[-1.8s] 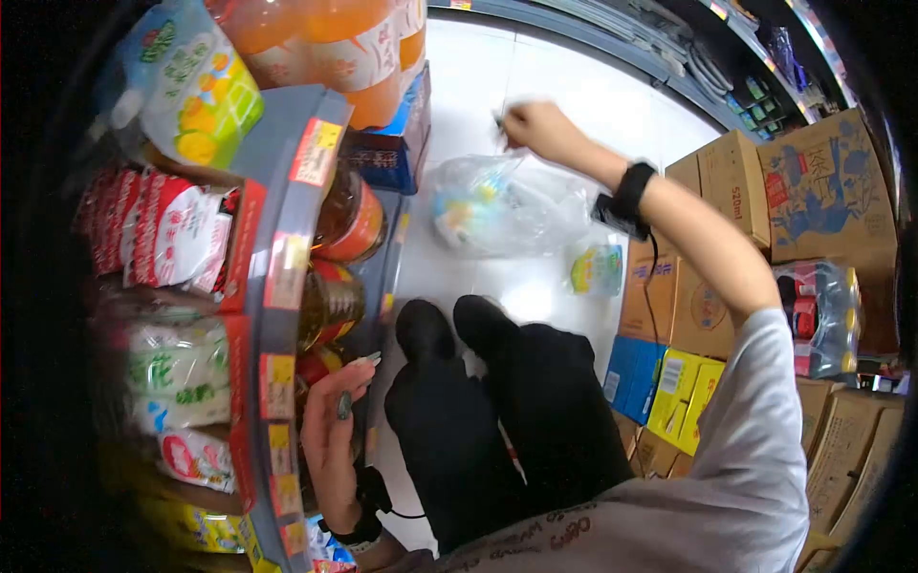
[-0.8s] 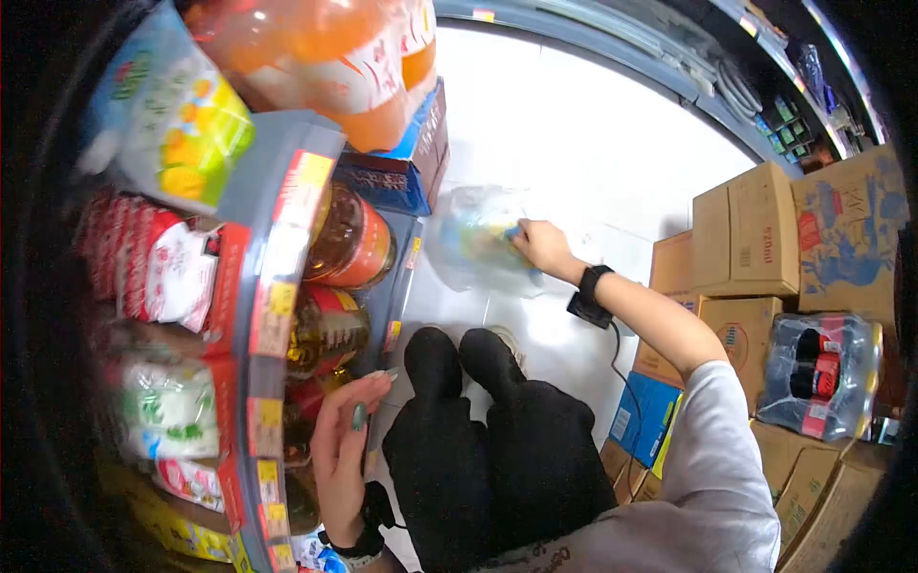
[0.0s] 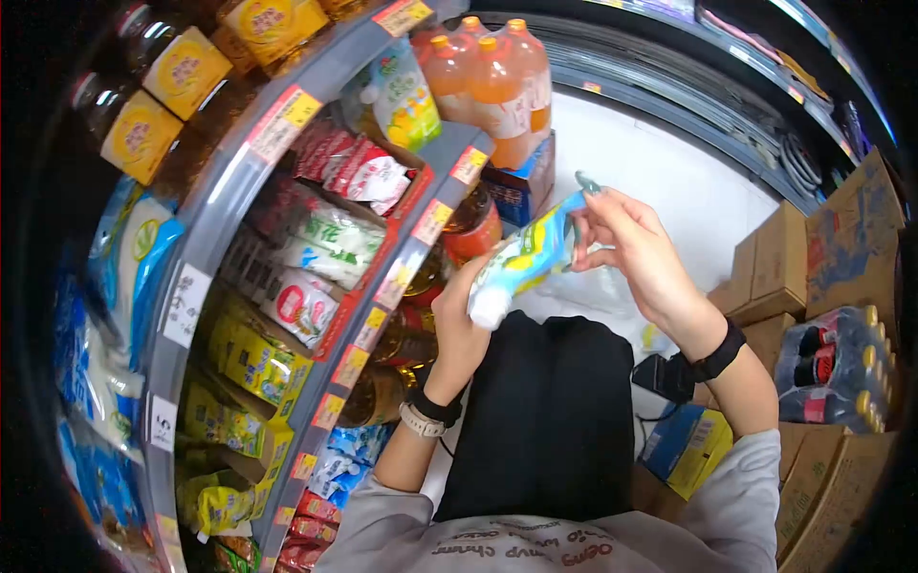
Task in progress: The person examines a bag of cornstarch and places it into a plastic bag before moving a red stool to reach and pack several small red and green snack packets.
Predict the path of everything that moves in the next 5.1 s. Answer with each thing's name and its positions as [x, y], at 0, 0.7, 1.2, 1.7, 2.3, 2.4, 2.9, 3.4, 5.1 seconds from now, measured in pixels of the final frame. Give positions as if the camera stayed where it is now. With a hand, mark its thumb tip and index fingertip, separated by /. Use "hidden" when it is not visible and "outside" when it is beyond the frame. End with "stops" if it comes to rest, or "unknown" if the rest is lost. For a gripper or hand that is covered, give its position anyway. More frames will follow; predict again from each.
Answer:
blue and yellow cornstarch pouch: [528, 255] [474, 256] [451, 283] [439, 286] [467, 167] [455, 99] [397, 96] stops
clear plastic bag: [588, 291] [588, 291] [588, 291] [588, 291] [588, 291] [588, 291] [588, 291] [588, 291] [580, 269]
left hand: [496, 284]/[485, 256] [426, 266]/[446, 257] [408, 279]/[413, 262] [386, 303]/[384, 288] [373, 318]/[332, 284] [349, 323]/[333, 300] [353, 312]/[349, 301] [365, 302]/[368, 298] [445, 287]/[444, 283]
right hand: [591, 199]/[571, 209] [527, 288]/[503, 250] [526, 302]/[519, 292] [536, 295]/[533, 279] [514, 158]/[514, 147] [501, 113]/[499, 104] [417, 135]/[411, 94] [406, 137]/[433, 84] [590, 244]/[583, 242]

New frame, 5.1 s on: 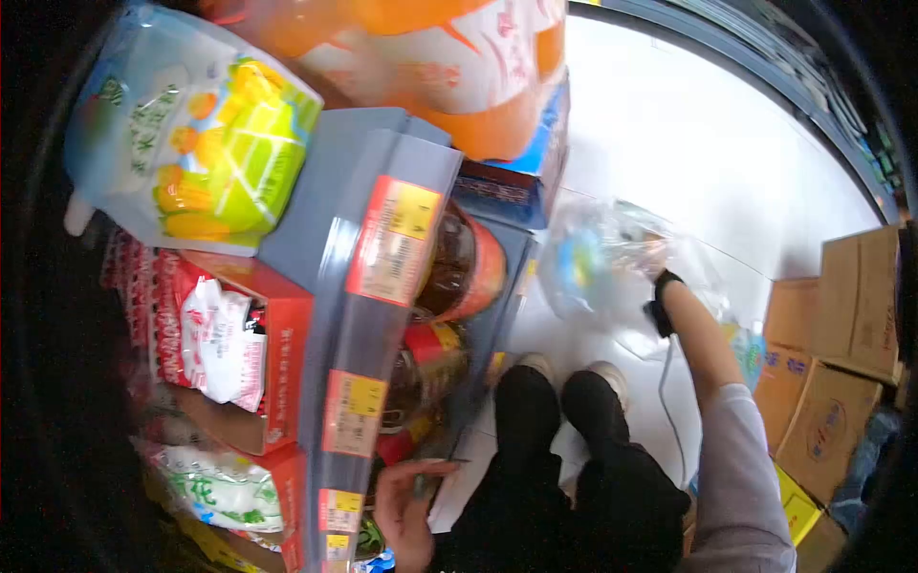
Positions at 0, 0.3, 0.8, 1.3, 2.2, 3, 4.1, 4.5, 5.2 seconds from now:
blue and yellow cornstarch pouch: [581, 265] [581, 265] [581, 265] [612, 305] [735, 524] outside hidden outside [166, 172]
clear plastic bag: [620, 272] [609, 279] [578, 282] [629, 319] [654, 379] hidden [664, 378] stops
left hand: [426, 484]/[423, 468] [441, 493]/[447, 468] [417, 522]/[424, 494] outside [578, 408]/[560, 357] outside outside outside outside
right hand: [629, 232]/[617, 226] [617, 247]/[603, 245] [608, 252]/[591, 249] [671, 327]/[671, 318] [784, 475]/[802, 431] unknown

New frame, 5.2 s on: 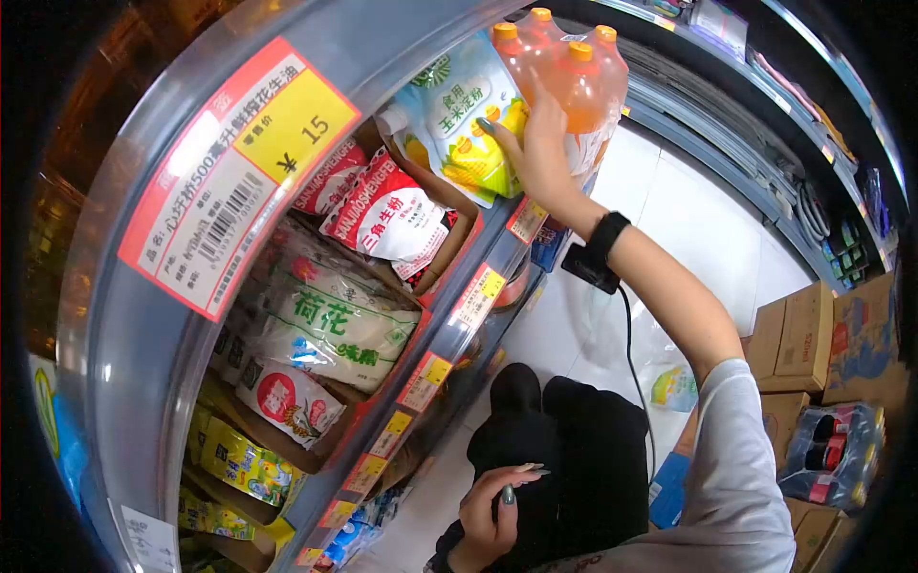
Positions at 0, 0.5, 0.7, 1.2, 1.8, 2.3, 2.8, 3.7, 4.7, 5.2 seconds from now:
blue and yellow cornstarch pouch: [462, 122] [474, 131] [461, 138] [454, 118] [480, 82] [478, 83] [469, 98] stops
blue and yellow cornstarch pouch: [673, 387] [673, 387] [673, 387] [673, 387] [673, 387] hidden hidden [732, 431] outside [688, 423]
left hand: [508, 489]/[518, 474] [504, 485]/[512, 472] [493, 485]/[500, 472] [507, 482]/[514, 464] [507, 481]/[511, 462] [512, 479]/[517, 459] [531, 471]/[532, 453] [623, 510]/[643, 465] outside/[604, 557] [551, 482]/[560, 447]
right hand: [490, 134]/[529, 81] [475, 173]/[502, 103] [450, 158]/[484, 93] [462, 167]/[495, 87] [454, 118]/[514, 55] [430, 134]/[508, 83] [608, 251]/[605, 210] [733, 443]/[725, 434] outside/[686, 568] [664, 471]/[663, 424]

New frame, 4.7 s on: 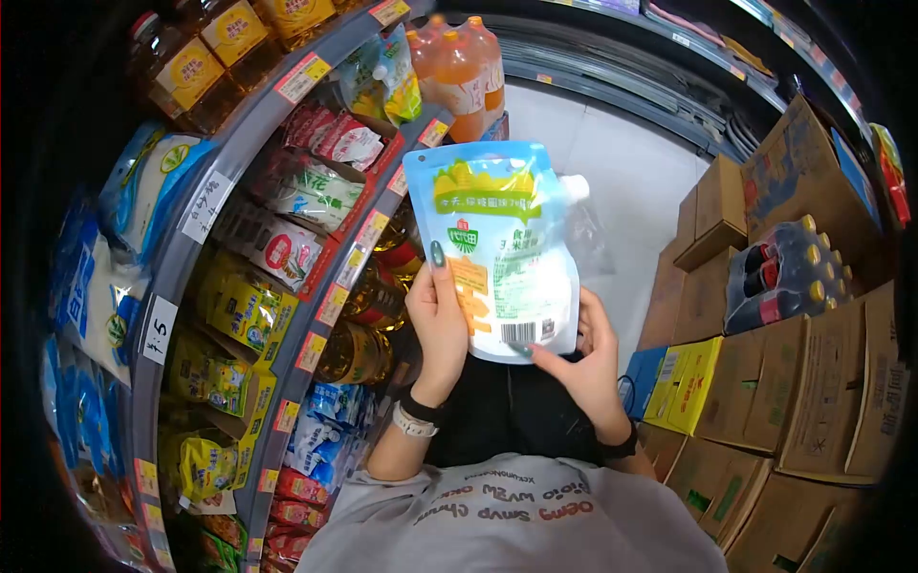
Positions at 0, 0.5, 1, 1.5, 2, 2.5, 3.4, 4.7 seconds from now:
blue and yellow cornstarch pouch: [495, 246] [500, 163] [417, 50] [405, 60] [407, 64] [392, 72] [394, 74] [391, 65]
left hand: [444, 264]/[466, 262] [416, 205]/[417, 183] [446, 245]/[449, 229] [436, 245]/[439, 233] [419, 246]/[422, 234] [410, 231]/[414, 215] [412, 225]/[415, 207] [400, 233]/[404, 216]
right hand: [533, 346]/[559, 291] [505, 212]/[502, 193] [414, 89]/[434, 61] [395, 120]/[413, 79] [428, 103]/[434, 58] [408, 123]/[412, 75] [418, 121]/[415, 74] [407, 116]/[407, 101]

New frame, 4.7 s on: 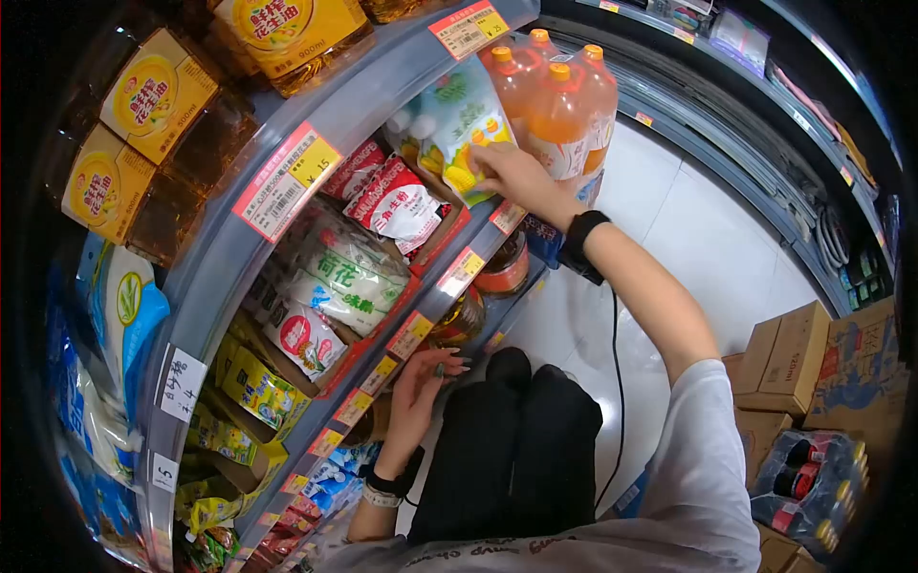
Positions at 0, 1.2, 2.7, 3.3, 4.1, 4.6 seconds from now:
clear plastic bag: [624, 304] [624, 304] [397, 488] [454, 510] [372, 515] [429, 470]
left hand: [441, 377]/[451, 353] [344, 486]/[349, 464] outside outside [343, 568]/outside [370, 545]/[365, 544]
right hand: [479, 183]/[483, 163] [627, 337]/[627, 311] outside outside outside outside

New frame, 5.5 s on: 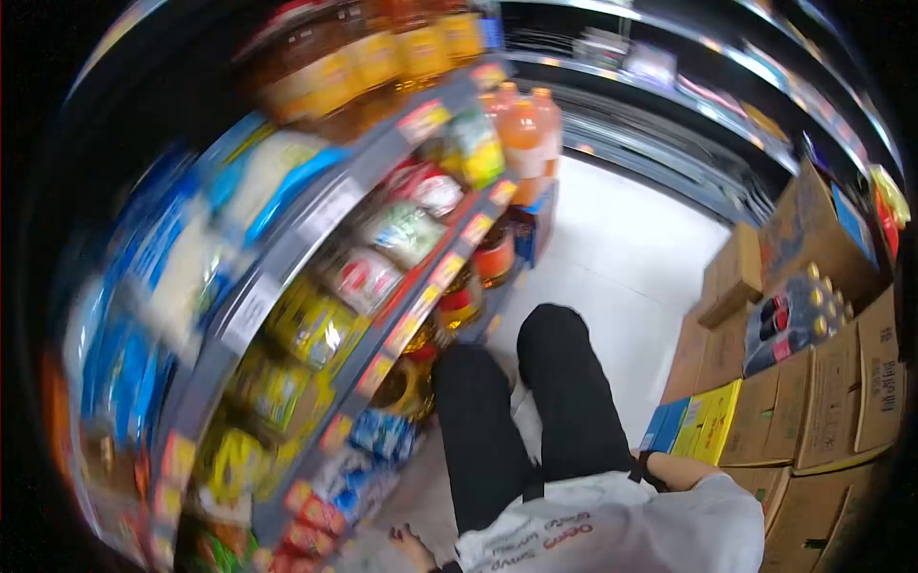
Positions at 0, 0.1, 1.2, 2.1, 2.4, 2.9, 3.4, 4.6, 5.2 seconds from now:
red plastic stool: hidden hidden [567, 477] [648, 243] [648, 229] [647, 224] [651, 195] hidden hidden
left hand: [398, 523]/[387, 525] [396, 469]/[386, 469] [380, 331]/[368, 339] [432, 270]/[424, 283] [434, 269]/[427, 282] [403, 256]/[399, 267] [299, 203]/[305, 218] outside outside
right hand: [601, 452]/[596, 453] [597, 449]/[593, 451] [557, 446]/[575, 470] [651, 226]/[660, 247] [654, 213]/[655, 226] [656, 211]/[657, 219] [647, 242]/[639, 232] [397, 458]/[359, 447] outside/[290, 552]

